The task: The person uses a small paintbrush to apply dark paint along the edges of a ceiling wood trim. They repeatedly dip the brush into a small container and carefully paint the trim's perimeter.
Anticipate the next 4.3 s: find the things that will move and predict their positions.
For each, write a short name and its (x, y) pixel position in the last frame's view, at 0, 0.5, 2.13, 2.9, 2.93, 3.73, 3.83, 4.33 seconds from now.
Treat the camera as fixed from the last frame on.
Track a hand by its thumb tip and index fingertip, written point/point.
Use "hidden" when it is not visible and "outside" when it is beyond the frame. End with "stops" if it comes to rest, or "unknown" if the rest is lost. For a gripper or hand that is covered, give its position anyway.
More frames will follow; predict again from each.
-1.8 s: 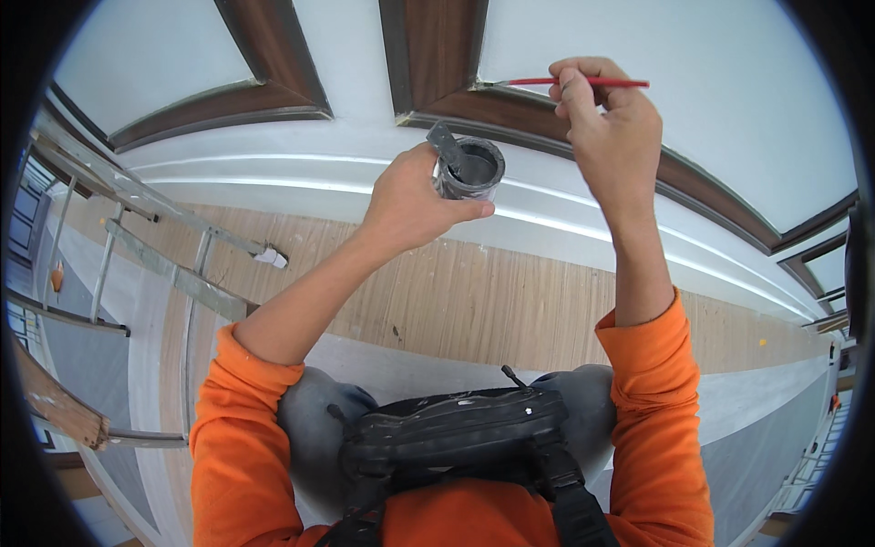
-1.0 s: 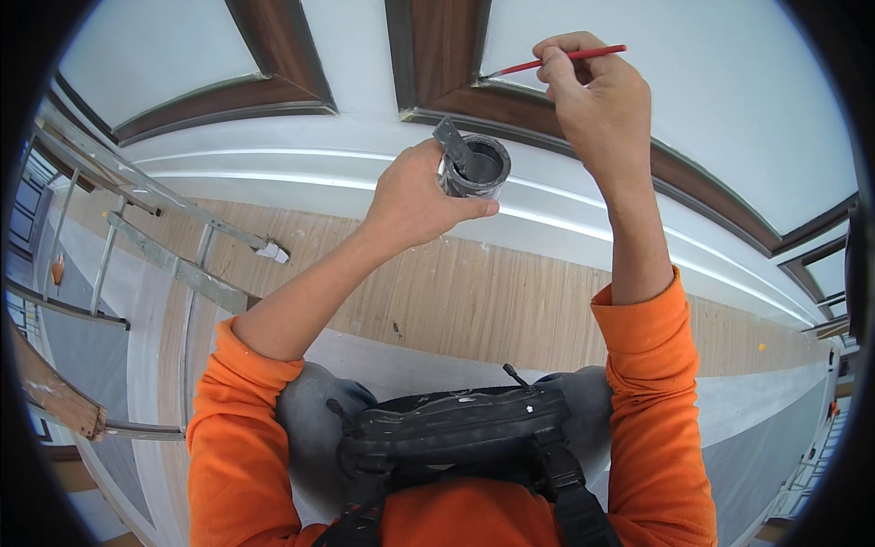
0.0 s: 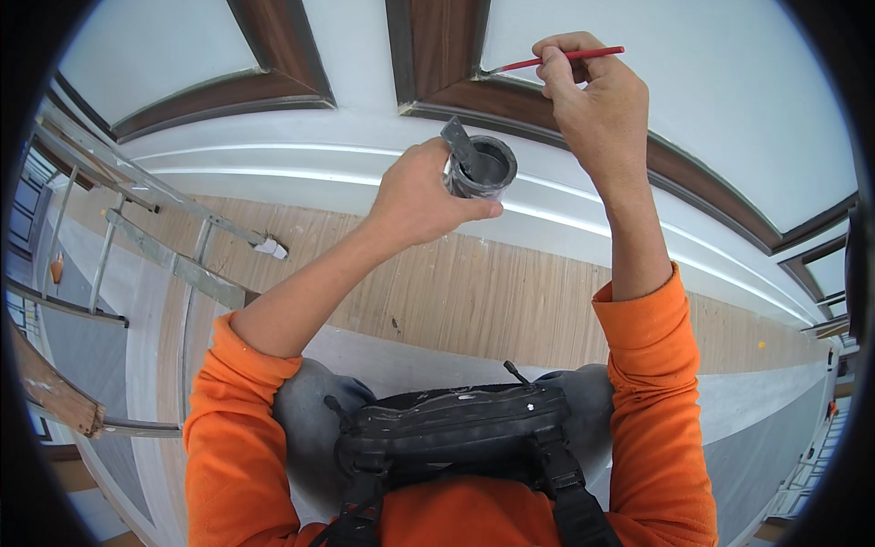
small red-handled paintbrush: (551, 60) (550, 62) (556, 58) (562, 134) (557, 136) (551, 114) (561, 105) (563, 96)
small can of dark paint with stirrer: (480, 168) (484, 175) (480, 179) (484, 187) (485, 189) (464, 154) (463, 144) (463, 127)
left hand: (495, 212)/(466, 172) (497, 218)/(465, 177) (494, 219)/(462, 179) (483, 222)/(467, 174) (483, 223)/(468, 174) (480, 189)/(451, 160) (481, 179)/(453, 153) (484, 162)/(453, 135)
right hand: (550, 54)/(539, 53) (551, 53)/(540, 55) (550, 48)/(538, 44) (566, 115)/(551, 130) (562, 118)/(548, 132) (593, 101)/(571, 100) (601, 101)/(579, 97) (585, 95)/(569, 91)

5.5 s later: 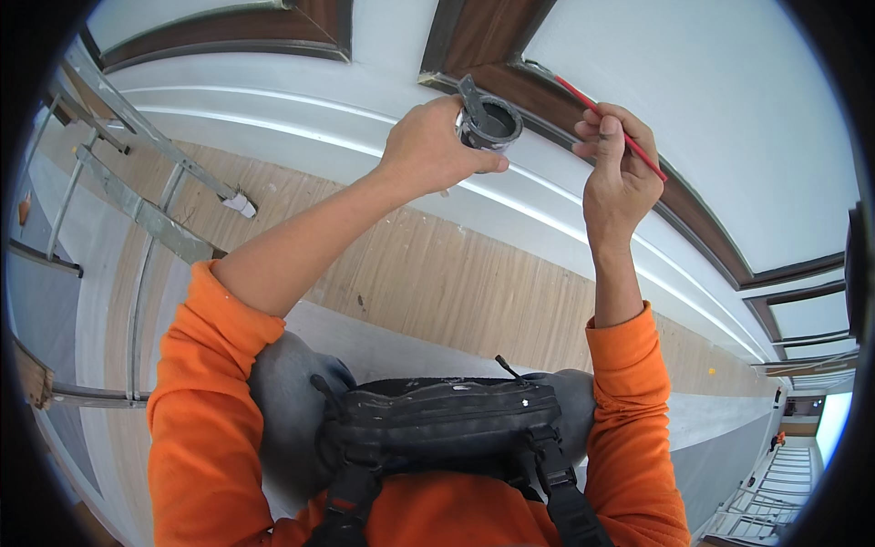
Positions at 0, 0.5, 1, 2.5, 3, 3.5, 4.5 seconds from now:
small red-handled paintbrush: (599, 112) (592, 106) (592, 111) (590, 106) (584, 116) (573, 130) (489, 3)
small can of dark paint with stirrer: (488, 126) (484, 126) (482, 131) (482, 135) (478, 136) (480, 139) (542, 169)
left hand: (500, 165)/(474, 128) (498, 167)/(471, 130) (496, 171)/(470, 136) (494, 177)/(467, 139) (491, 177)/(465, 140) (491, 178)/(468, 141) (527, 212)/(522, 159)
right hand: (603, 117)/(594, 105) (595, 114)/(583, 102) (594, 113)/(586, 104) (580, 112)/(580, 95) (575, 117)/(575, 103) (566, 131)/(567, 119) outside

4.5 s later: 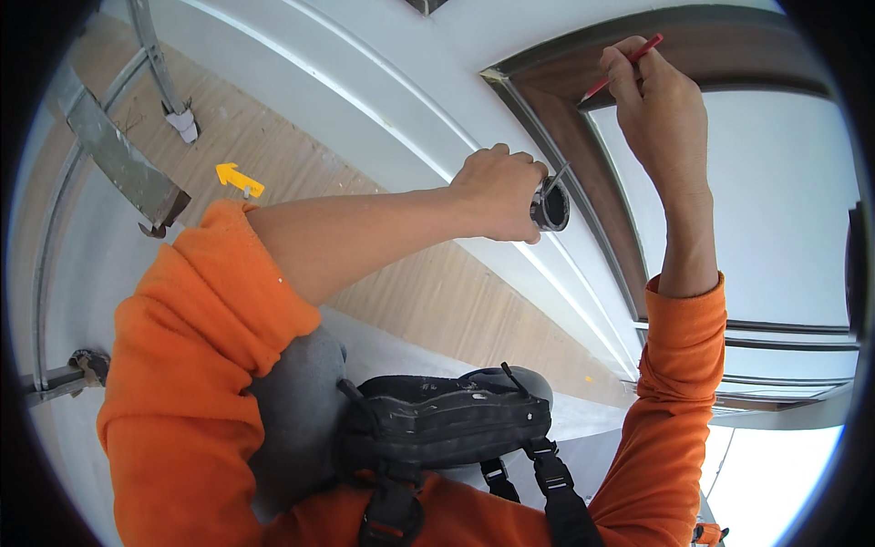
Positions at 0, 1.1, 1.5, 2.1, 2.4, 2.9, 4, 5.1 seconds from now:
small red-handled paintbrush: (618, 71) (610, 77) (615, 69) (655, 115) (638, 200) (598, 215) (560, 153) (566, 140)
small can of dark paint with stirrer: (550, 205) (550, 205) (551, 207) (543, 199) (521, 196) (503, 199) (461, 105) (462, 112)
left hand: (525, 238)/(530, 186) (526, 238)/(532, 185) (526, 240)/(532, 185) (524, 233)/(524, 174) (507, 228)/(506, 174) (488, 229)/(498, 175) (466, 144)/(443, 107) (466, 150)/(441, 104)
right hand: (609, 53)/(612, 61) (603, 67)/(607, 68) (606, 59)/(608, 63) (655, 110)/(649, 113) (669, 186)/(639, 188) (608, 199)/(589, 204) (590, 166)/(567, 152) (559, 148)/(558, 134)

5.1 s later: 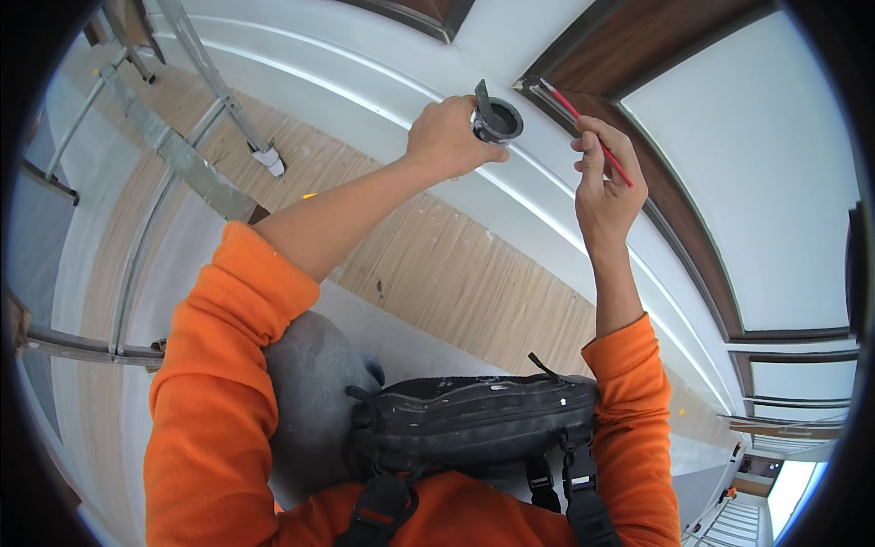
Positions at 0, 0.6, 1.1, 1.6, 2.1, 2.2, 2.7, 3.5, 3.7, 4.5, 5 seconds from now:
small red-handled paintbrush: (587, 127) (575, 132) (590, 135) (564, 133) (563, 136) (559, 135) (564, 135) (559, 128) (557, 131) (578, 128) (580, 135)
small can of dark paint with stirrer: (496, 123) (504, 124) (511, 123) (515, 127) (520, 128) (520, 127) (518, 131) (511, 134) stops
left hand: (505, 158)/(479, 119) (509, 161)/(484, 123) (513, 162)/(485, 114) (515, 166)/(493, 120) (518, 166)/(497, 121) (518, 167)/(496, 122) (516, 168)/(493, 121) (513, 170)/(490, 126) (514, 172)/(492, 128) stops
right hand: (581, 136)/(578, 122) (571, 146)/(567, 131) (587, 151)/(584, 134) (570, 148)/(560, 129) (565, 147)/(555, 129) (563, 148)/(553, 131) (565, 146)/(558, 131) (559, 141)/(553, 123) (557, 141)/(552, 126) (574, 137)/(572, 122) (580, 140)/(576, 127)

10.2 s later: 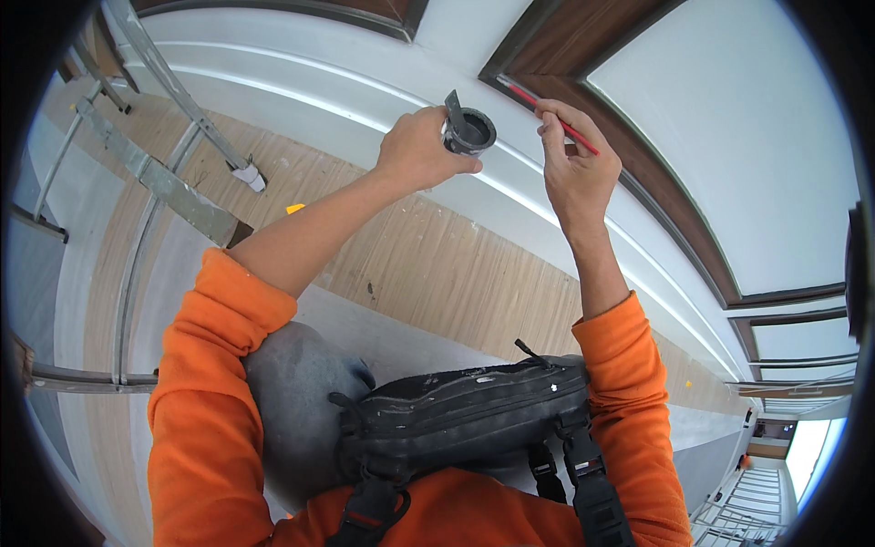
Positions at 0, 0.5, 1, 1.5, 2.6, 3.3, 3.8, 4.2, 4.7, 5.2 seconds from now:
small red-handled paintbrush: (551, 114) (546, 114) (527, 107) (523, 104) (501, 50) (551, 72) (564, 87) (548, 102) (546, 104) (552, 98)
right hand: (545, 116)/(541, 104) (537, 114)/(534, 103) (519, 114)/(518, 103) (520, 113)/(516, 99) (499, 50)/(503, 51) (549, 73)/(544, 66) (556, 90)/(556, 80) (543, 103)/(542, 93) stops

